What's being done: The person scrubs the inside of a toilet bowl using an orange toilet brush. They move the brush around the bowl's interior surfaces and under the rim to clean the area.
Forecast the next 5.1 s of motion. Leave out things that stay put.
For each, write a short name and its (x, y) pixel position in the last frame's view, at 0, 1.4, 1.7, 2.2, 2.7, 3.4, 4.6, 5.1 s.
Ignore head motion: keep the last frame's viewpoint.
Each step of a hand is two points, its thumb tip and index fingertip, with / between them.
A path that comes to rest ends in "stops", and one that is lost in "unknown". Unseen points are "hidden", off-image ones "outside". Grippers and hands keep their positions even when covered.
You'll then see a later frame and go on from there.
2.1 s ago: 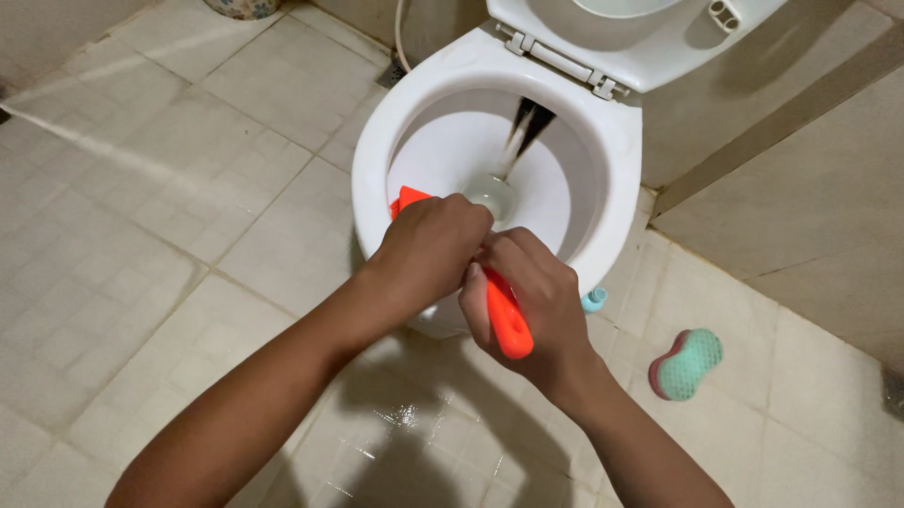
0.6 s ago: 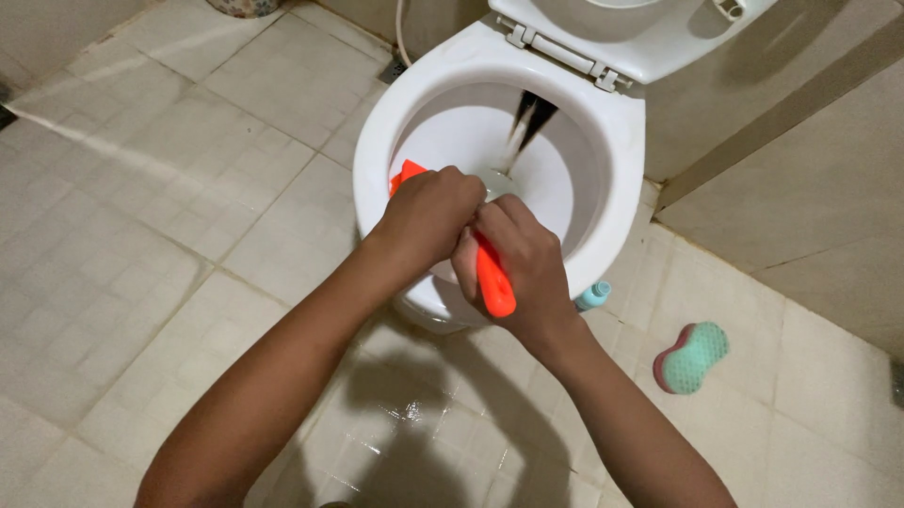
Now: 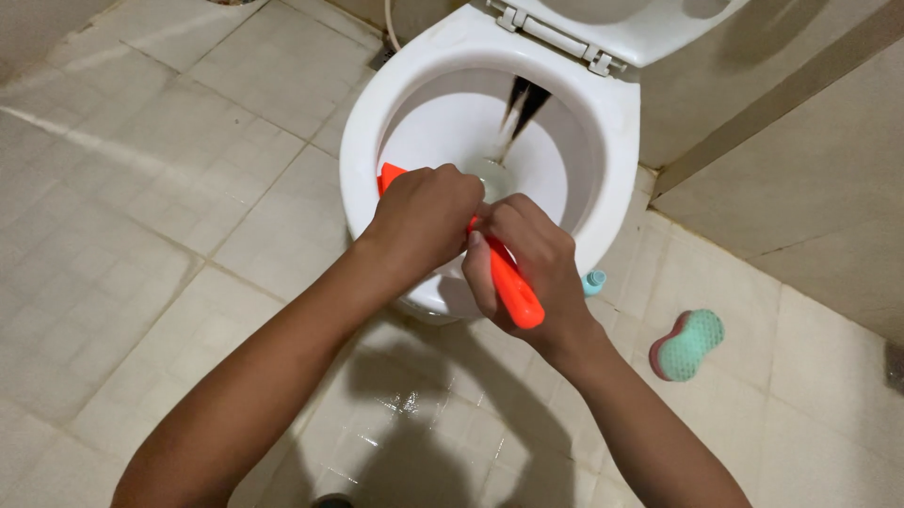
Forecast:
orange toilet brush: (472, 226) (486, 189) (486, 175) (469, 183) (475, 181) (474, 193) (486, 197) (485, 178)
left hand: (461, 221)/(455, 217) (490, 194)/(475, 186) (486, 180)/(474, 182) (485, 189)/(473, 191) (476, 189)/(471, 185) (477, 190)/(467, 191) (471, 185)/(476, 177) (485, 183)/(483, 178)
right hand: (477, 238)/(476, 227) (506, 199)/(491, 191) (500, 190)/(486, 190) (483, 204)/(475, 200) (483, 210)/(469, 199) (492, 217)/(480, 218) (488, 231)/(501, 219) (520, 195)/(528, 197)

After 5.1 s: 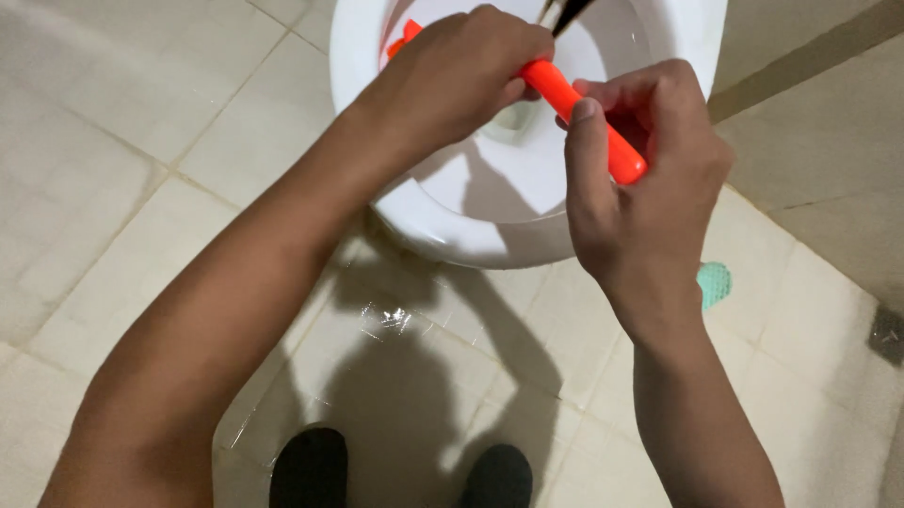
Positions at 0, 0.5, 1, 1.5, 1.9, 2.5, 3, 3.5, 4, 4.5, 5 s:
orange toilet brush: (534, 73) (518, 83) (511, 76) (481, 103) (468, 123) (469, 129) (468, 129) (479, 82) (483, 98) (452, 130) (473, 99)
left hand: (525, 85)/(524, 77) (510, 98)/(503, 94) (501, 86)/(496, 91) (461, 113)/(476, 97) (451, 113)/(456, 108) (455, 115)/(458, 110) (454, 121)/(459, 111) (472, 82)/(474, 73) (475, 98)/(482, 86) (445, 129)/(450, 111) (466, 99)/(469, 85)
right hand: (592, 100)/(602, 104) (606, 105)/(603, 129) (550, 123)/(554, 125) (459, 161)/(459, 138) (435, 181)/(445, 154) (436, 179)/(447, 157) (433, 177)/(443, 155) (431, 126)/(443, 98) (439, 154)/(452, 118) (414, 185)/(431, 128) (432, 158)/(446, 118)

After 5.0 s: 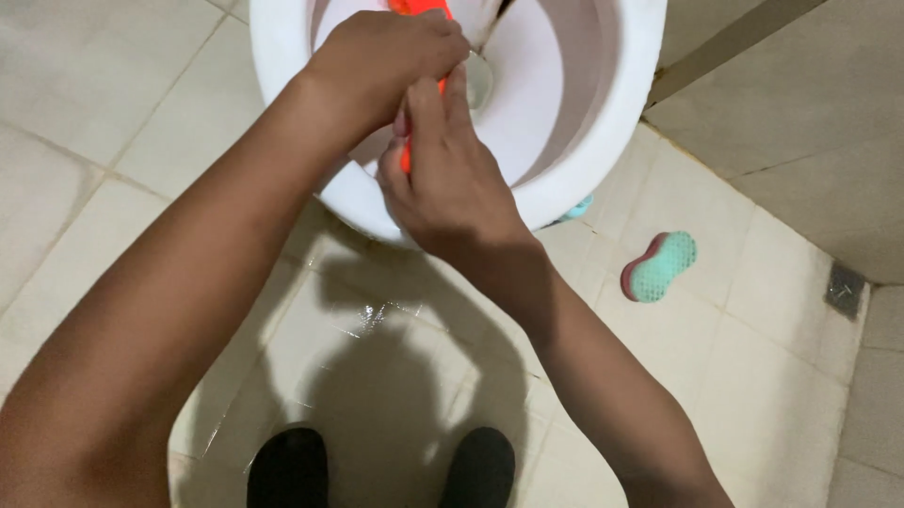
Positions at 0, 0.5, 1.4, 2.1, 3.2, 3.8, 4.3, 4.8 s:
orange toilet brush: (441, 82) (431, 126) (436, 158) (462, 152) (521, 111) (533, 156) (534, 142) (527, 119)
left hand: (436, 83)/(439, 69) (423, 126)/(428, 114) (429, 156)/(428, 145) (450, 137)/(461, 127) (512, 122)/(510, 122) (506, 155)/(519, 147) (520, 137)/(516, 143) (502, 126)/(504, 128)
right hand: (400, 144)/(412, 102) (391, 180)/(412, 131) (404, 227)/(419, 187) (439, 163)/(451, 133) (566, 102)/(552, 118) (525, 157)/(537, 139) (564, 134)/(580, 154) (544, 136)/(554, 140)

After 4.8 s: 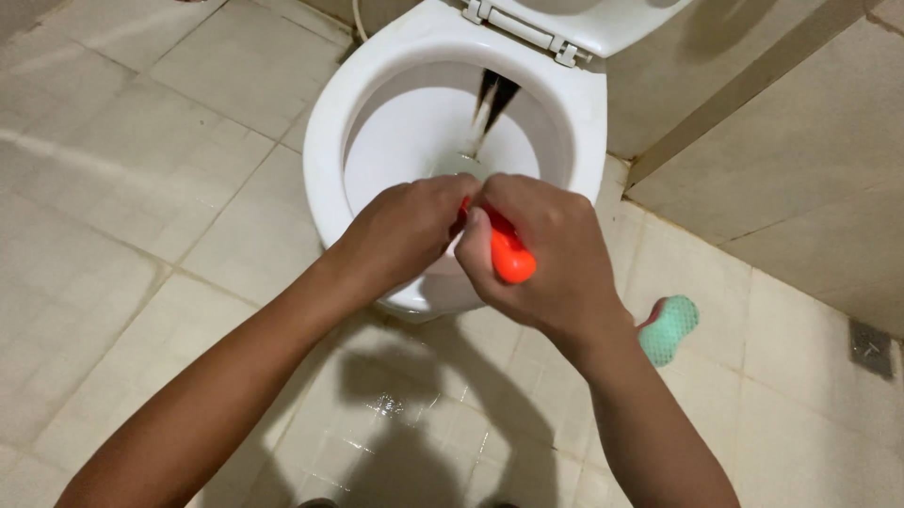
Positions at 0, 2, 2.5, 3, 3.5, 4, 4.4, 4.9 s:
orange toilet brush: (469, 212) outside outside outside outside outside outside outside
right hand: (472, 226)/(481, 228) outside outside outside outside outside (498, 23)/(481, 99) outside

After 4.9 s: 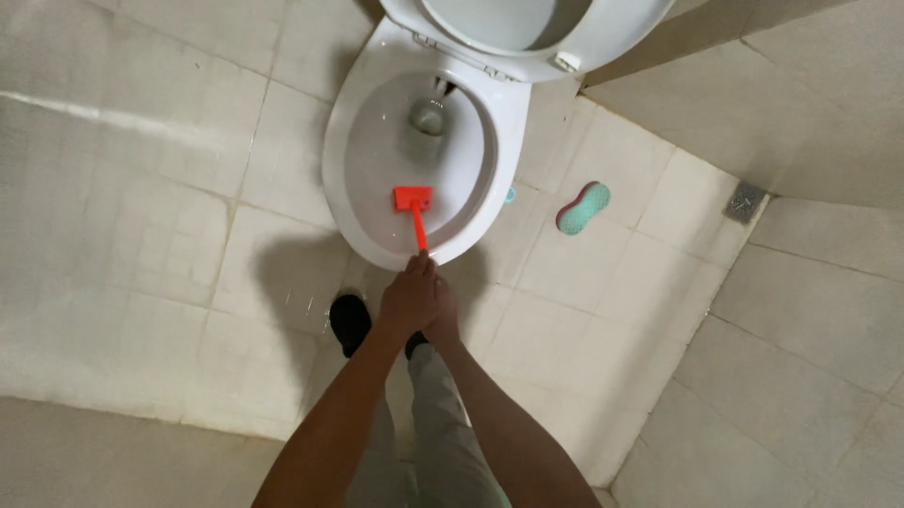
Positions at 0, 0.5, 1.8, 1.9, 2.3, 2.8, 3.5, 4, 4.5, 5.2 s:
orange toilet brush: (421, 234) (422, 243) (421, 262) (422, 245) (420, 268) (417, 267) (416, 254) (426, 262) (432, 255) (444, 206)
left hand: (436, 286)/(428, 263) (443, 294)/(430, 271) (446, 313)/(431, 290) (444, 294)/(430, 270) (443, 316)/(426, 291) (444, 317)/(426, 290) (439, 297)/(424, 273) (450, 311)/(433, 287) (451, 304)/(436, 274) (454, 253)/(445, 227)
right hand: (413, 296)/(418, 284) (412, 305)/(413, 300) (413, 323)/(416, 310) (411, 311)/(414, 299) (405, 331)/(413, 313) (407, 330)/(416, 307) (413, 314)/(409, 323) (417, 325)/(419, 310) (434, 303)/(424, 308) (417, 268)/(429, 259)

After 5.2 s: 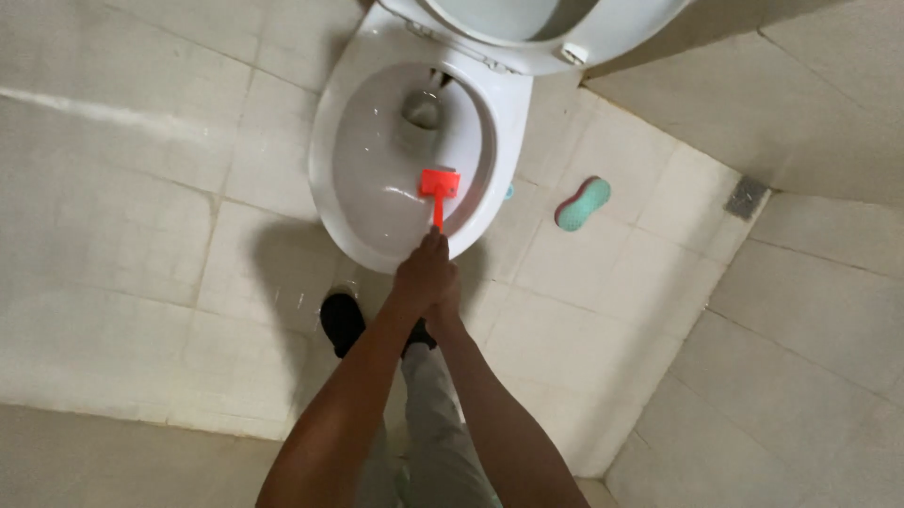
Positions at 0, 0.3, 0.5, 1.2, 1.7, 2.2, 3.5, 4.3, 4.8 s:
orange toilet brush: (438, 216) (434, 265) (425, 236) (404, 236) (405, 241) (431, 246) (411, 269) (415, 229) (415, 231)
left hand: (448, 265)/(439, 238) (452, 315)/(438, 285) (444, 290)/(432, 260) (429, 279)/(414, 255) (433, 289)/(416, 263) (447, 289)/(437, 269) (438, 310)/(425, 289) (434, 282)/(426, 259) (438, 282)/(427, 256)
right hand: (411, 280)/(424, 269) (427, 307)/(427, 298) (413, 296)/(423, 278) (411, 294)/(409, 283) (411, 302)/(408, 313) (430, 295)/(424, 303) (436, 302)/(418, 321) (432, 284)/(417, 290) (430, 287)/(421, 301)

